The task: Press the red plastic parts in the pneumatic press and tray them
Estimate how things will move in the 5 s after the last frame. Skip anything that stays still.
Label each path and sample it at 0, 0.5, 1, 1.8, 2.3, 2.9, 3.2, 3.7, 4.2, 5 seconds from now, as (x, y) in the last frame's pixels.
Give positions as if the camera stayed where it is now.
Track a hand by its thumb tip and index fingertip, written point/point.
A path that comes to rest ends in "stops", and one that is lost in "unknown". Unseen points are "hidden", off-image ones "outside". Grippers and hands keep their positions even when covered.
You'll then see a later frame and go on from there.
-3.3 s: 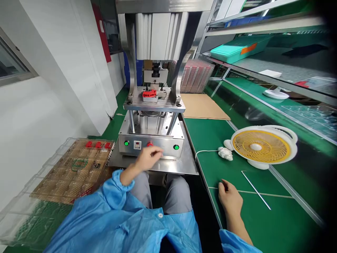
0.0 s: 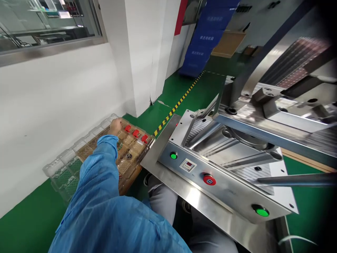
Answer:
left hand: (120, 124)/(122, 122) (119, 127)/(122, 125) (145, 126)/(145, 117) (186, 219)/(187, 220) (187, 223)/(188, 224) stops

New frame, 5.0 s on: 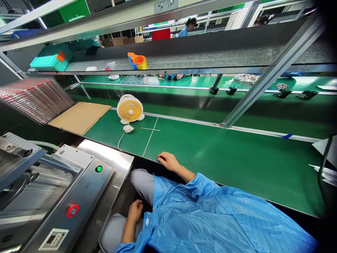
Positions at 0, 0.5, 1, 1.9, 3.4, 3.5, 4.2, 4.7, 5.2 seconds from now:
right hand: (159, 158)/(157, 159) (159, 158)/(157, 159) (159, 158)/(157, 159) (159, 158)/(157, 159) (159, 158)/(157, 159) (159, 158)/(157, 159) (197, 156)/(191, 156) (255, 167)/(240, 159) (219, 154)/(223, 155)

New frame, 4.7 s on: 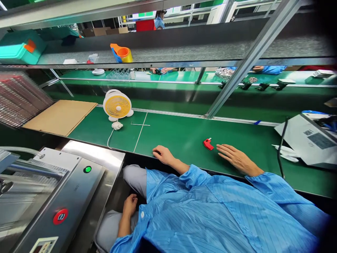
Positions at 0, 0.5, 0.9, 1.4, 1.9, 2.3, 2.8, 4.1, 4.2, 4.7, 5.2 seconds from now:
red plastic part: (208, 145) (207, 143) (150, 145) (131, 144) (122, 177) (124, 180) (120, 189) outside outside outside outside
left hand: (136, 198)/(137, 196) (137, 198)/(139, 197) (135, 201)/(137, 198) (135, 201)/(136, 198) (127, 183)/(123, 177) (128, 186)/(124, 180) (125, 193)/(118, 190) outside outside outside outside
right hand: (233, 151)/(221, 146) (204, 143)/(207, 143) (151, 148)/(152, 148) (133, 149)/(134, 150) (127, 181)/(124, 178) (130, 185)/(126, 181) (133, 192)/(126, 187) (137, 146)/(137, 143) (137, 146)/(137, 143) (137, 147)/(137, 144) (131, 151)/(132, 149)

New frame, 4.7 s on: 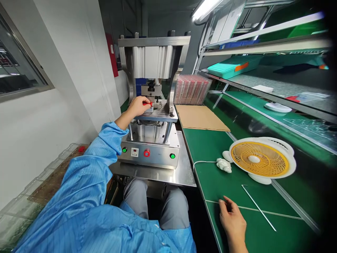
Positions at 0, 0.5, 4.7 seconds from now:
left hand: (150, 105)/(150, 104) (120, 130)/(119, 126) (112, 144)/(112, 142)
right hand: (221, 199)/(223, 197) (209, 190)/(211, 190) (239, 190)/(238, 191)

